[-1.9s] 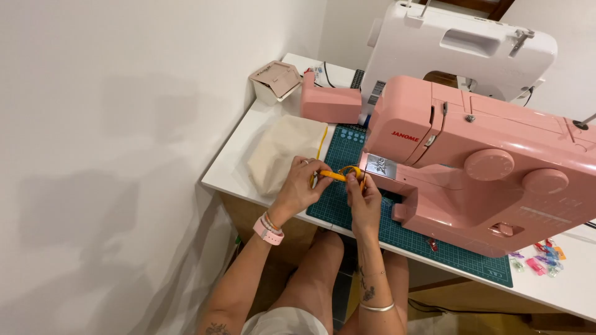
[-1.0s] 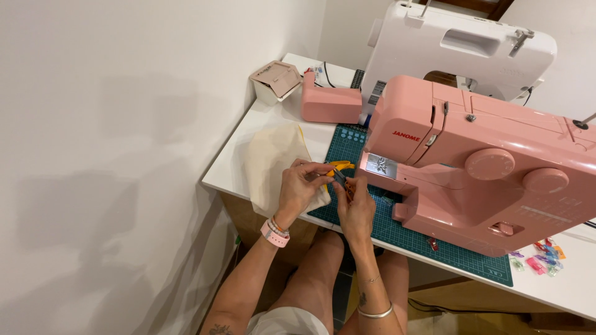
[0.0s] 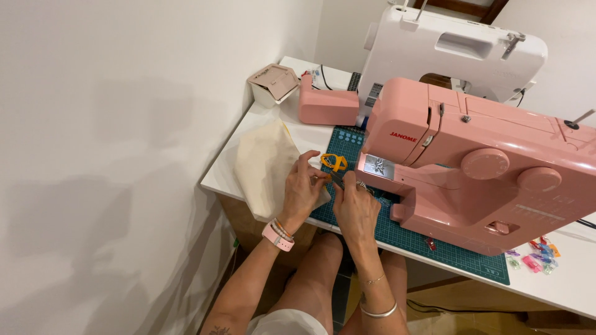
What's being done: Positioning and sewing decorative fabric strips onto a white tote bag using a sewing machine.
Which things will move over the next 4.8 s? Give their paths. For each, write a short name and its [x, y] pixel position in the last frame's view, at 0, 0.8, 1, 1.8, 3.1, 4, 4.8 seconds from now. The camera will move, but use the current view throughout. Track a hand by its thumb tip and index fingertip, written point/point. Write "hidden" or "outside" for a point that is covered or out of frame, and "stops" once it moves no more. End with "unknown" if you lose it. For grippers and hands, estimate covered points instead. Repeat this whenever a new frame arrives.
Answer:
small cream pouch with yellow drawstring: [266, 167] [259, 168] [257, 168] outside hidden hidden hidden
orange thread snips: [343, 186] [351, 192] [342, 193] [396, 216] hidden hidden hidden
left hand: [325, 180]/[320, 153] [323, 168]/[322, 159] [318, 161]/[316, 155] [545, 305]/[552, 317] unknown
right hand: [334, 183]/[345, 184] [342, 194]/[356, 190] [340, 197]/[349, 183] [589, 271]/[567, 259] unknown

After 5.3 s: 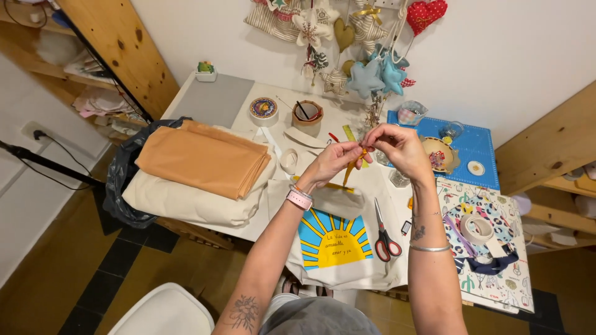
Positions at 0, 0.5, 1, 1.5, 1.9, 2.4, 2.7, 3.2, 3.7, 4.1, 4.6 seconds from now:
small cream pouch with yellow drawstring: [336, 200] [346, 222] [360, 201] [352, 190] [348, 194] [348, 199] [345, 198] [345, 205] [345, 201] [351, 241] [347, 241]
left hand: [362, 148]/[370, 150] [368, 149]/[372, 151] [366, 149]/[362, 144] [365, 152]/[364, 148] [362, 155]/[360, 153] [359, 156]/[359, 152] [359, 152]/[360, 148] [359, 158]/[362, 158] [352, 186]/[356, 193] [350, 188]/[340, 177] [337, 228]/[334, 218]
right hand: [369, 143]/[367, 145] [376, 142]/[372, 138] [367, 144]/[369, 141] [370, 148]/[364, 142] [369, 152]/[365, 152] [366, 150]/[364, 147] [370, 148]/[366, 147] [368, 149]/[364, 149] [379, 124]/[370, 126] [361, 145]/[358, 142] [360, 153]/[357, 149]

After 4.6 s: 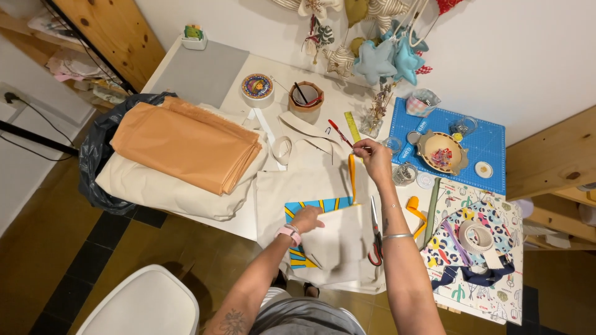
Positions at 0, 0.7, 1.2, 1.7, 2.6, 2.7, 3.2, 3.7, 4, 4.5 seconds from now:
small cream pouch with yellow drawstring: [333, 240] [329, 217] [332, 214] [332, 215] [333, 216] [333, 216] [330, 218] [329, 219] stops
left hand: [325, 226]/[323, 214] [347, 169]/[350, 168] [354, 165]/[357, 160] [355, 165]/[357, 157] [355, 166]/[357, 159] [354, 167]/[354, 161] [353, 173]/[355, 169] [351, 180]/[351, 176] [348, 185]/[347, 184] [343, 183]/[343, 180]
right hand: [356, 150]/[353, 145] [355, 166]/[353, 162] [364, 161]/[362, 155] [363, 159]/[363, 155] [358, 163]/[359, 157] [357, 163]/[359, 158] [355, 169]/[356, 165] [351, 175]/[350, 172] [348, 180]/[346, 177] [351, 183]/[350, 180]

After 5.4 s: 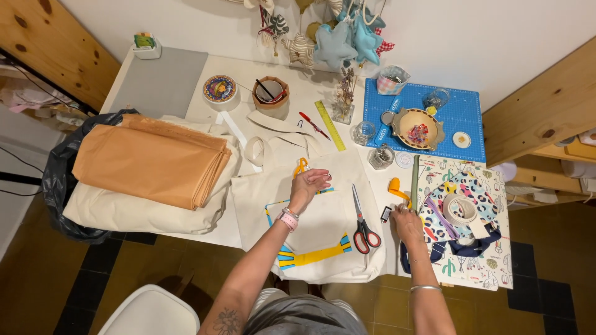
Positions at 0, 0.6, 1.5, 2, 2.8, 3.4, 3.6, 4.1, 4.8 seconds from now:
loose orange fabric strip: [400, 195] [352, 181] [363, 179] [362, 181] [338, 181] [333, 178] [335, 182] [334, 183] [328, 174]
right hand: [401, 217]/[392, 216] [333, 179]/[333, 178] [336, 178]/[336, 177] [336, 176]/[331, 167] [329, 185]/[327, 165] [329, 181]/[329, 169] [328, 185]/[333, 170] [330, 186]/[328, 173] [332, 171]/[333, 174]

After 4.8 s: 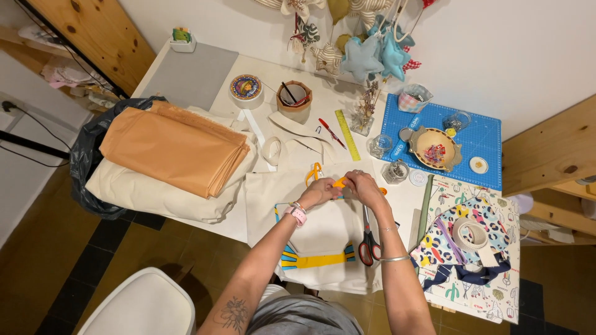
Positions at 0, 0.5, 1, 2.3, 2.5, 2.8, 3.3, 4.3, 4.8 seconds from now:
loose orange fabric strip: [343, 183] [341, 183] [337, 182] [328, 176] [323, 172] [331, 163] [331, 175] [341, 156] [339, 166]
left hand: [339, 190]/[340, 192] [334, 186]/[336, 181] [332, 185]/[334, 181] [318, 172]/[314, 163] [326, 170]/[321, 166] [326, 177]/[317, 163] [330, 174]/[329, 171] stops
right hand: [346, 181]/[345, 184] [341, 183]/[337, 181] [337, 179]/[335, 176] [326, 170]/[326, 169] [326, 168]/[326, 168] [332, 159]/[331, 158] [330, 172]/[331, 171] [345, 157]/[341, 149] [340, 170]/[333, 161]

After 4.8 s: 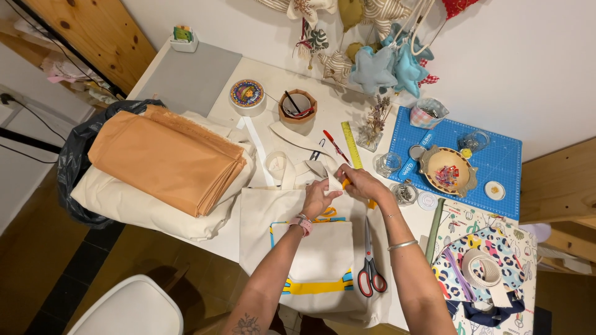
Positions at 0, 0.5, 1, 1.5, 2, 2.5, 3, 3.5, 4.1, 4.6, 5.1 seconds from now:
loose orange fabric strip: [347, 185] [346, 186] [347, 186] [347, 183] [349, 190] [356, 200] [358, 196] [370, 189] [371, 204] [366, 209] [369, 216]
left hand: [340, 194]/[336, 185] [340, 193]/[334, 189] [334, 194]/[322, 194] [339, 178]/[339, 188] [343, 178]/[344, 185] [351, 184]/[349, 185] [347, 205]/[353, 183] [365, 194]/[369, 193] [361, 204]/[360, 197] [364, 207]/[364, 204] [366, 216]/[361, 214]
right hand: [348, 189]/[341, 179] [347, 192]/[339, 179] [346, 191]/[342, 179] [347, 191]/[344, 176] [345, 194]/[349, 191] [345, 204]/[344, 207] [350, 202]/[357, 192] [366, 189]/[372, 181] [370, 205]/[371, 201] [371, 214]/[371, 210] [365, 222]/[367, 220]

